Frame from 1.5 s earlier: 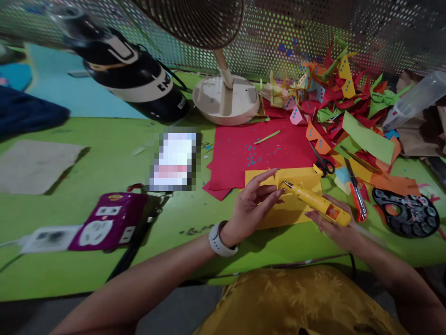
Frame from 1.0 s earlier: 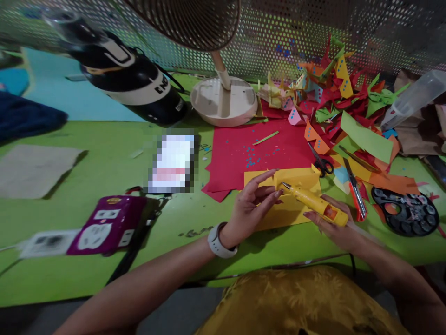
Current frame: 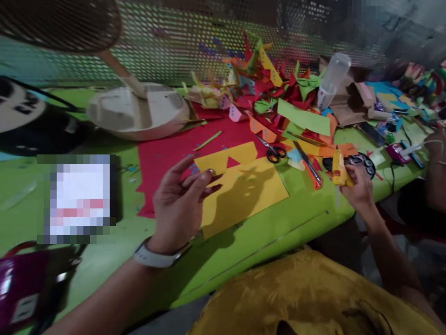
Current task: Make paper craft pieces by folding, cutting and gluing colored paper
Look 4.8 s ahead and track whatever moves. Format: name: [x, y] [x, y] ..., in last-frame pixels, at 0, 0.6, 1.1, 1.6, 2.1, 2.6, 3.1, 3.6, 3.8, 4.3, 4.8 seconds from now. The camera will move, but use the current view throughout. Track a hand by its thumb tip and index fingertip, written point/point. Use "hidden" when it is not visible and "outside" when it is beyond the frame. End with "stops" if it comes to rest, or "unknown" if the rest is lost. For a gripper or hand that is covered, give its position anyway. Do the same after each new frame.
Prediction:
small folded yellow paper piece: [227, 159] [220, 152] [212, 160] [222, 167] [218, 165] stops
metal tweezers: [307, 140] [307, 140] [307, 140] [307, 140] [307, 140] [307, 140] [300, 136] [303, 145] [284, 156] [286, 169] [276, 174]
left hand: [216, 172]/[198, 156] [207, 164]/[189, 152] [198, 172]/[184, 161] [207, 180]/[198, 166] [203, 177]/[189, 162] [205, 177]/[190, 162] [204, 177]/[191, 162] [204, 177]/[190, 162] [203, 177]/[190, 162] [204, 178]/[193, 166] [202, 178]/[193, 167]
right hand: [337, 178]/[343, 169] [346, 175]/[349, 164] [305, 166]/[303, 164] [282, 152]/[281, 155] [319, 169]/[316, 170] [312, 151]/[309, 153] [308, 141]/[304, 139] [286, 154]/[292, 149] [272, 162]/[279, 160] [270, 172]/[266, 167] [263, 174]/[254, 170]

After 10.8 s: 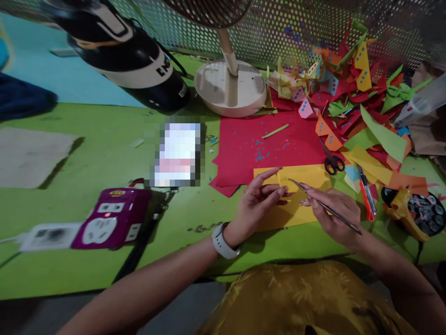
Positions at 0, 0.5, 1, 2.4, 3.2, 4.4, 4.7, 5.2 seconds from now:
small folded yellow paper piece: [300, 177] [301, 177] [301, 178] [303, 177] [303, 177] [290, 167] [296, 175] [300, 180]
metal tweezers: [325, 206] [324, 205] [325, 203] [328, 198] [328, 199] [360, 225] [344, 217] [334, 200]
left hand: [286, 190]/[281, 170] [287, 191]/[283, 170] [287, 190]/[282, 169] [287, 190]/[283, 172] [288, 190]/[283, 170] [278, 178]/[267, 163] [284, 186]/[275, 167] [288, 190]/[280, 166]
right hand: [312, 201]/[308, 190] [311, 200]/[304, 189] [313, 200]/[306, 188] [314, 197]/[305, 187] [314, 197]/[305, 189] [348, 228]/[340, 218] [327, 219]/[323, 205] [320, 200]/[314, 189]

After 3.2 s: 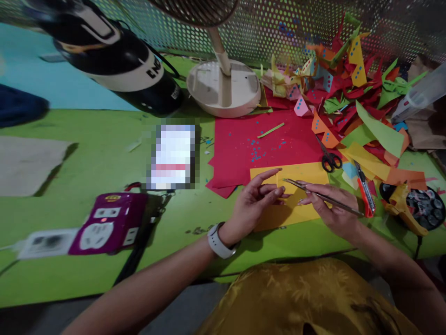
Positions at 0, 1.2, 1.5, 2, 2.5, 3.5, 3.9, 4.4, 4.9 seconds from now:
small folded yellow paper piece: [300, 176] [286, 166] [293, 174] [296, 179] [299, 179] [295, 179] [293, 173] [289, 166] [288, 164]
metal tweezers: [323, 196] [394, 259] [370, 256] [347, 222] [338, 212] [382, 231] [360, 210] [347, 198] [347, 198]
left hand: [284, 189]/[280, 169] [274, 178]/[263, 162] [280, 185]/[271, 167] [284, 189]/[276, 165] [285, 189]/[278, 168] [279, 186]/[272, 172] [275, 183]/[266, 165] [272, 179]/[261, 161] [270, 179]/[258, 157]
right hand: [310, 195]/[301, 188] [345, 225]/[337, 215] [323, 217]/[319, 203] [316, 198]/[310, 187] [312, 197]/[308, 188] [350, 206]/[347, 198] [350, 204]/[331, 197] [383, 211]/[371, 198] [363, 218]/[359, 202]

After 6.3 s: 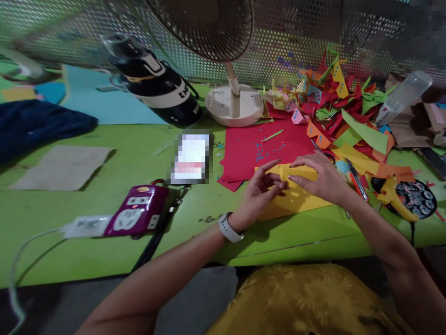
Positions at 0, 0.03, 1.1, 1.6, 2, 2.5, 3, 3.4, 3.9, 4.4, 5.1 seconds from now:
small folded yellow paper piece: [296, 173] [296, 173] [295, 172] [294, 173] [293, 173] [290, 180] [294, 173] [294, 176] [295, 170] [292, 171] [285, 161]
left hand: [285, 184]/[281, 161] [285, 183]/[281, 162] [282, 182]/[279, 165] [285, 184]/[280, 166] [283, 182]/[276, 166] [272, 172]/[274, 165] [276, 174]/[275, 187] [284, 184]/[282, 183] [273, 172]/[268, 170] [281, 180]/[276, 180] [273, 171]/[269, 170]
right hand: [288, 178]/[289, 170] [289, 180]/[288, 169] [291, 175]/[295, 186] [291, 176]/[294, 186] [288, 179]/[291, 187] [290, 179]/[293, 188] [297, 171]/[302, 180] [294, 174]/[298, 183] [314, 166]/[318, 177] [301, 175]/[306, 181] [400, 214]/[404, 195]

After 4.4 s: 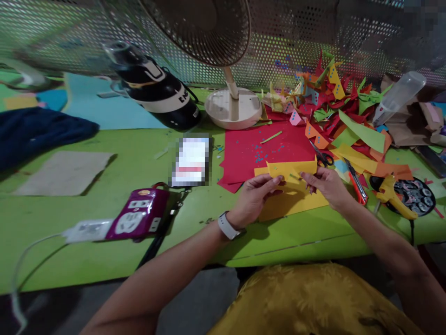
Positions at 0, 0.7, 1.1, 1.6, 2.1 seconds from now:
yellow hot glue gun: [390, 193] [390, 193] [389, 189] [391, 191] [403, 183]
small folded yellow paper piece: [291, 171] [284, 162] [283, 164] stops
left hand: [281, 180]/[275, 181] [272, 172]/[268, 170] [274, 172]/[274, 172] [275, 173]/[277, 173] [275, 173]/[277, 174]
right hand: [300, 175]/[305, 181] [399, 212]/[403, 193] [395, 211]/[395, 192] [390, 204]/[400, 195] [398, 193]/[389, 188]

